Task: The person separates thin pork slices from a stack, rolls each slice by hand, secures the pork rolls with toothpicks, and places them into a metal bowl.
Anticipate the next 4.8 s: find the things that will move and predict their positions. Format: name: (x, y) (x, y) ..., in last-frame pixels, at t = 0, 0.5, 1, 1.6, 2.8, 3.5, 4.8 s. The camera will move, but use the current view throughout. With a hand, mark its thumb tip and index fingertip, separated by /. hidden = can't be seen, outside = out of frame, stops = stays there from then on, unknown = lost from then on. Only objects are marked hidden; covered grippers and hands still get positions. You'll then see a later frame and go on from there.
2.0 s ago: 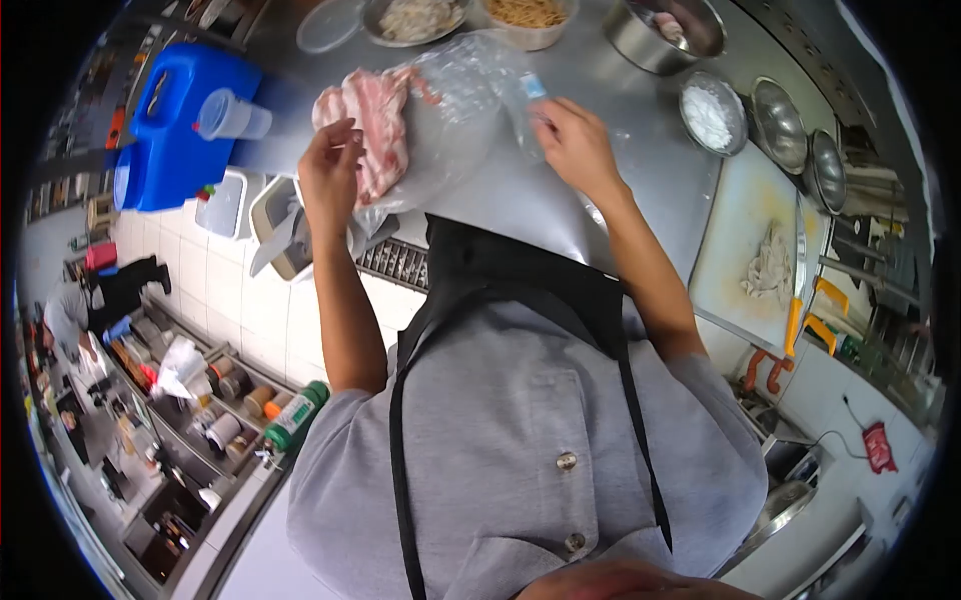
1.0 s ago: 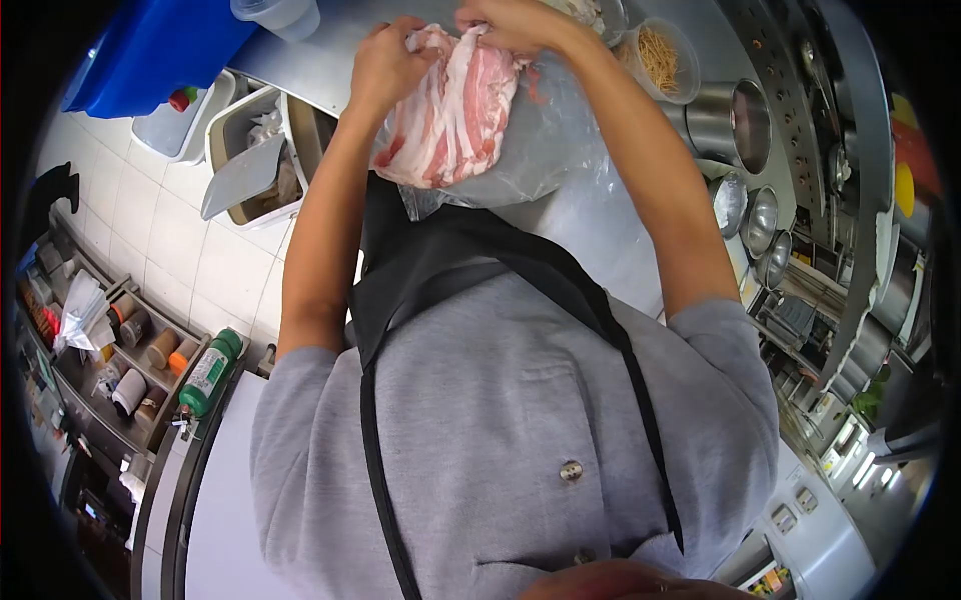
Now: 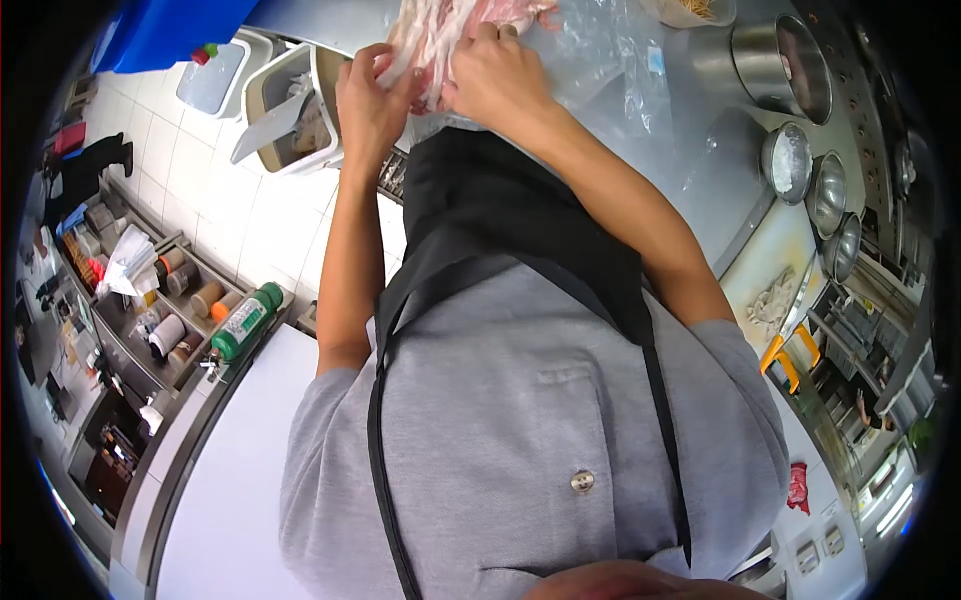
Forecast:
thin pork belly slice: hidden (462, 25) (469, 22) outside (718, 157) (703, 142) (709, 137)
left hand: (415, 72)/(387, 49) (433, 79)/(397, 58) (450, 71)/(408, 41) (460, 68)/(415, 27) (697, 172)/(695, 165) (667, 172)/(678, 176) (685, 162)/(702, 164)
right hand: (448, 80)/(469, 60) (463, 79)/(471, 65) (478, 62)/(484, 49) outside (780, 141)/(777, 130) (686, 198)/(692, 194) (693, 181)/(701, 174)

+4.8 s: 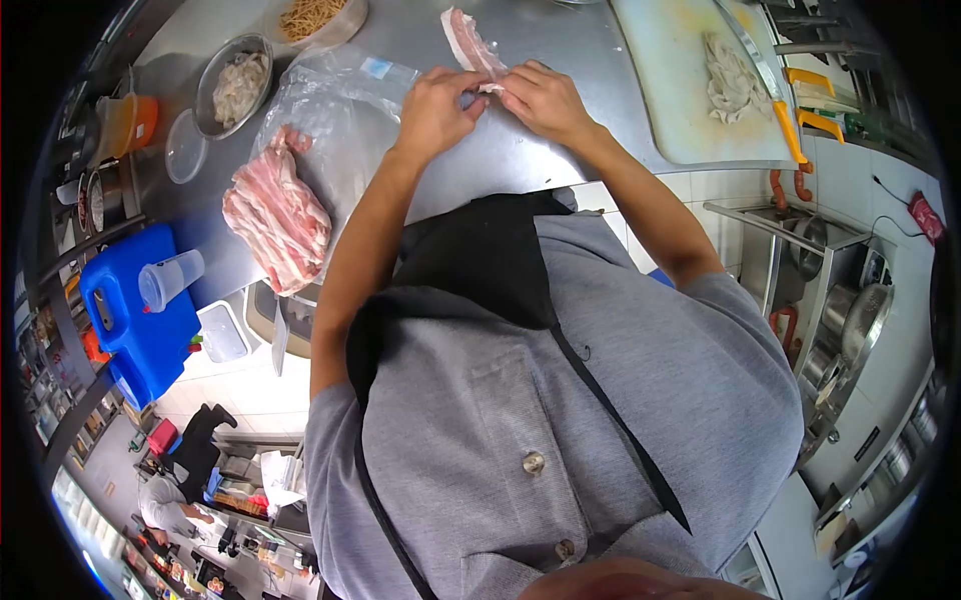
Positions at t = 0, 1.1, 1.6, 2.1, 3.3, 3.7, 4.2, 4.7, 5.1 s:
thin pork belly slice: (473, 49) (489, 81) (435, 86) stops
left hand: (474, 95)/(486, 79) (491, 117)/(484, 68) (250, 216)/(244, 211) (297, 270)/(282, 276) (288, 259)/(280, 269) (292, 259)/(282, 269) (294, 259)/(284, 268) (297, 260)/(286, 266) (304, 236)/(256, 248)
right hand: (501, 96)/(496, 84) (558, 143)/(537, 125) (415, 122)/(389, 114) (315, 258)/(300, 237) (310, 237)/(293, 223) (312, 239)/(301, 232) (309, 232)/(304, 223) (311, 232)/(296, 226) (268, 217)/(262, 213)

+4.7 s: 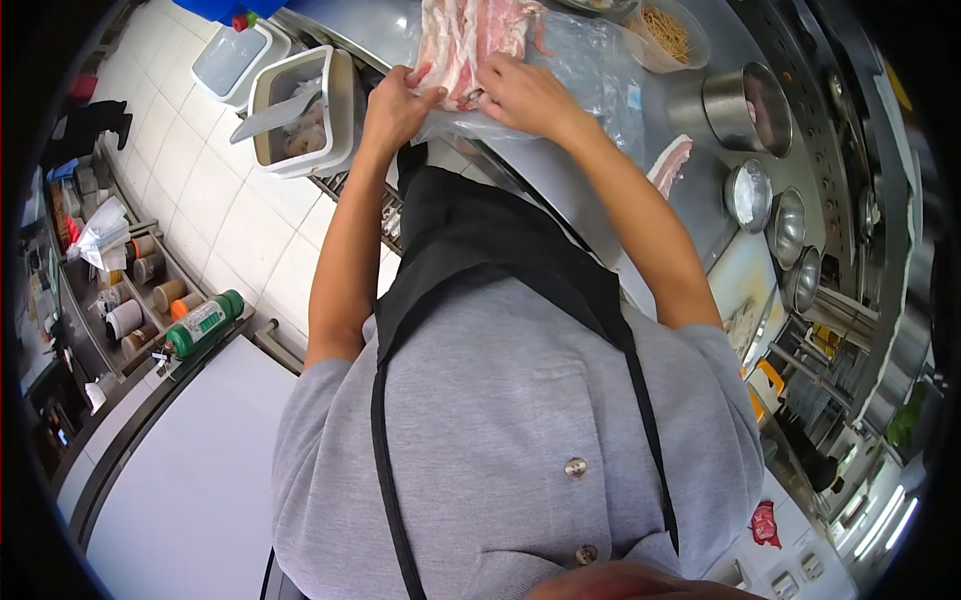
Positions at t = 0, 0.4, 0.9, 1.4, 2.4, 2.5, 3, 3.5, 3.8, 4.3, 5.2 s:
thin pork belly slice: (483, 45) (487, 41) outside (720, 132) (710, 188) (700, 189) (666, 183) (660, 185) (672, 183) (667, 190) (655, 192)
left hand: (443, 92)/(416, 82) (470, 90)/(436, 43) (470, 86)/(428, 38) (679, 128)/(664, 125) (762, 167)/(753, 163) (752, 165)/(743, 163) (697, 145)/(689, 140) (689, 137)/(685, 120) (679, 163)/(689, 162) (667, 166)/(682, 162) (669, 165)/(676, 171)
right hand: (488, 97)/(490, 80) (501, 50)/(502, 42) outside (808, 119)/(804, 121) (677, 197)/(675, 180) (677, 204)/(675, 186) (661, 215)/(653, 204) (650, 223)/(645, 230) (644, 218)/(650, 218) (635, 226)/(641, 225) (651, 219)/(661, 221)

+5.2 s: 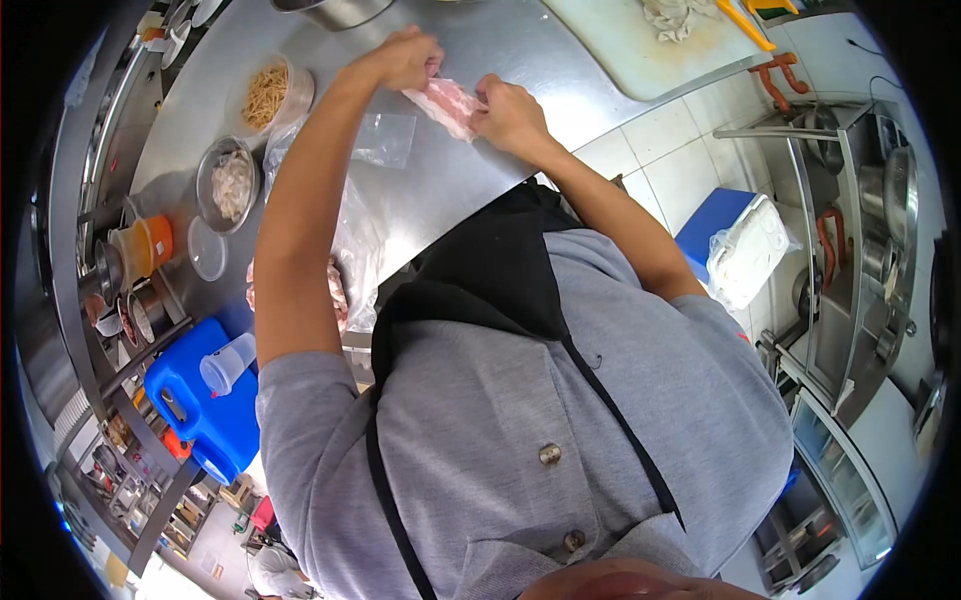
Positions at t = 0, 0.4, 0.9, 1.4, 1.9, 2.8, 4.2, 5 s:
thin pork belly slice: (444, 102) (436, 102) (445, 110) (441, 106) (441, 108) (430, 99) stops
left hand: (413, 81)/(422, 71) (410, 80)/(423, 78) (431, 100)/(447, 97) (416, 92)/(421, 92) (424, 106)/(434, 98) (404, 103)/(423, 73) (324, 304)/(281, 296) (330, 342)/(302, 340)
right hand: (475, 113)/(482, 96) (472, 135)/(469, 126) (482, 138)/(468, 128) (486, 143)/(475, 136) (462, 122)/(454, 113) (470, 139)/(458, 126) (229, 181)/(220, 183) (276, 44)/(270, 43)

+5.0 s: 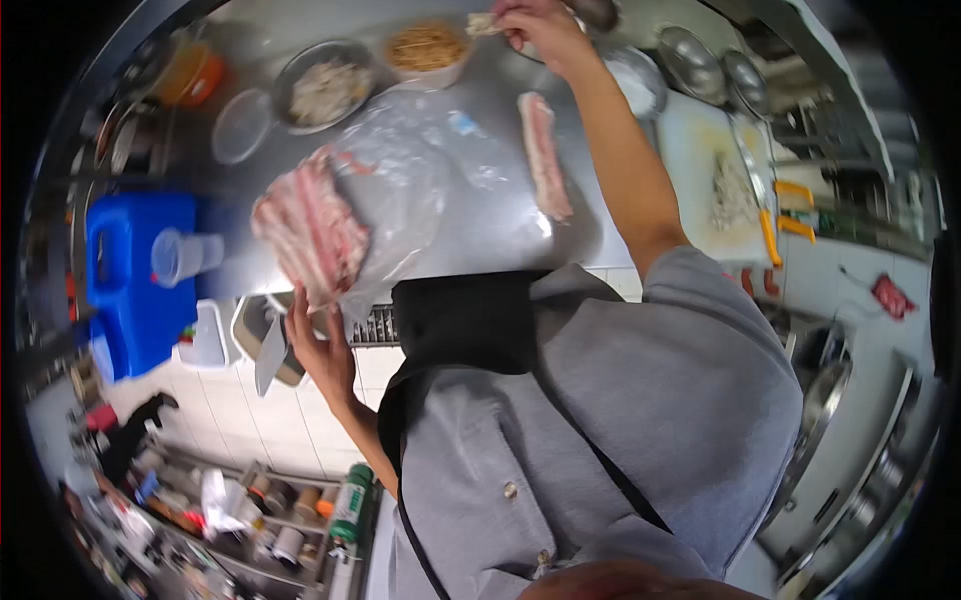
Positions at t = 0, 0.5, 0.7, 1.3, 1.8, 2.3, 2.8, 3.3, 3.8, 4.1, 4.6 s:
thin pork belly slice: (544, 156) (544, 156) (544, 156) (544, 156) (544, 156) (544, 156) (542, 150) (544, 125) (541, 130) (534, 128) (538, 137)
small pale piece of raw filling: (482, 24) (626, 82) (622, 85) (623, 82) (627, 81) (581, 149) (560, 199) (567, 187) (564, 180) (562, 184) (558, 191)
left hand: (332, 305)/(303, 286) (329, 264)/(300, 246) (332, 271)/(305, 256) (329, 270)/(302, 257) (368, 242)/(346, 222) (506, 205)/(507, 177) (546, 205)/(556, 186) (566, 194)/(570, 179) (561, 195)/(553, 185) (544, 182)/(553, 168) (552, 181)/(548, 173)
right hand: (500, 23)/(495, 17) (635, 87)/(624, 75) (630, 96)/(621, 84) (624, 85)/(622, 73) (626, 88)/(625, 79) (590, 159)/(579, 141) (577, 223)/(574, 213) (579, 197)/(574, 185) (569, 179)/(562, 174) (565, 195)/(558, 180) (571, 207)/(570, 204)

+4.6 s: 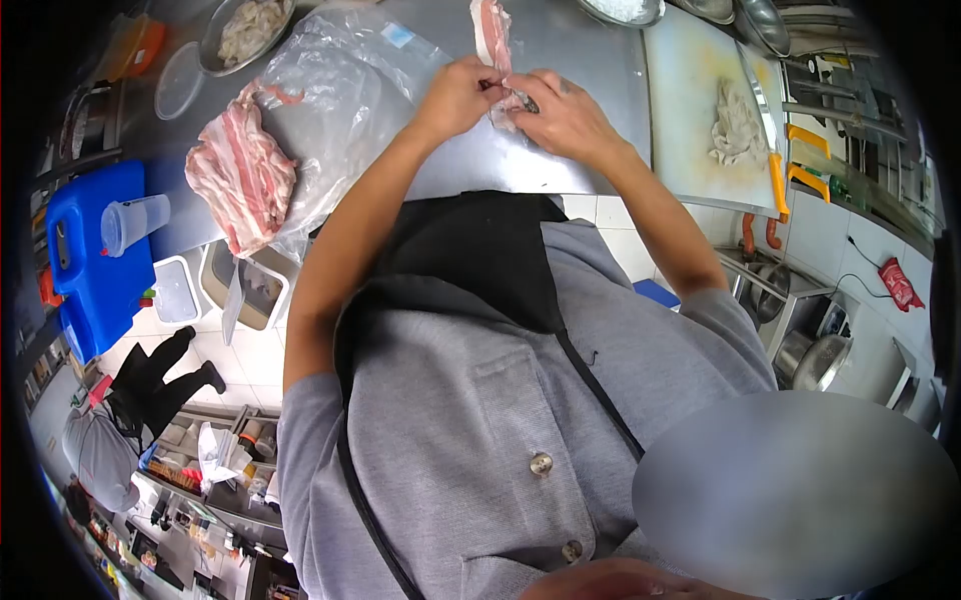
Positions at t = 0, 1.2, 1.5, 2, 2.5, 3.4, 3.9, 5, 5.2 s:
thin pork belly slice: (494, 45) (488, 49) (490, 49) (491, 67) (493, 44) (484, 41) (479, 21) (481, 9) (469, 49)
small pale piece of raw filling: (512, 102) (496, 83) hidden hidden hidden hidden hidden hidden hidden
left hand: (505, 91)/(501, 82) (502, 93)/(501, 76) (501, 104)/(509, 76) (499, 89)/(502, 66) (496, 80)/(508, 50) (494, 44)/(502, 19) (489, 14)/(481, 1) (479, 14)/outside (468, 27)/(460, 28)
right hand: (528, 120)/(526, 117) (518, 100)/(511, 80) (510, 88)/(510, 73) (520, 89)/(512, 71) (504, 62)/(507, 52) (500, 38)/(496, 24) (495, 26)/(498, 10) outside outside

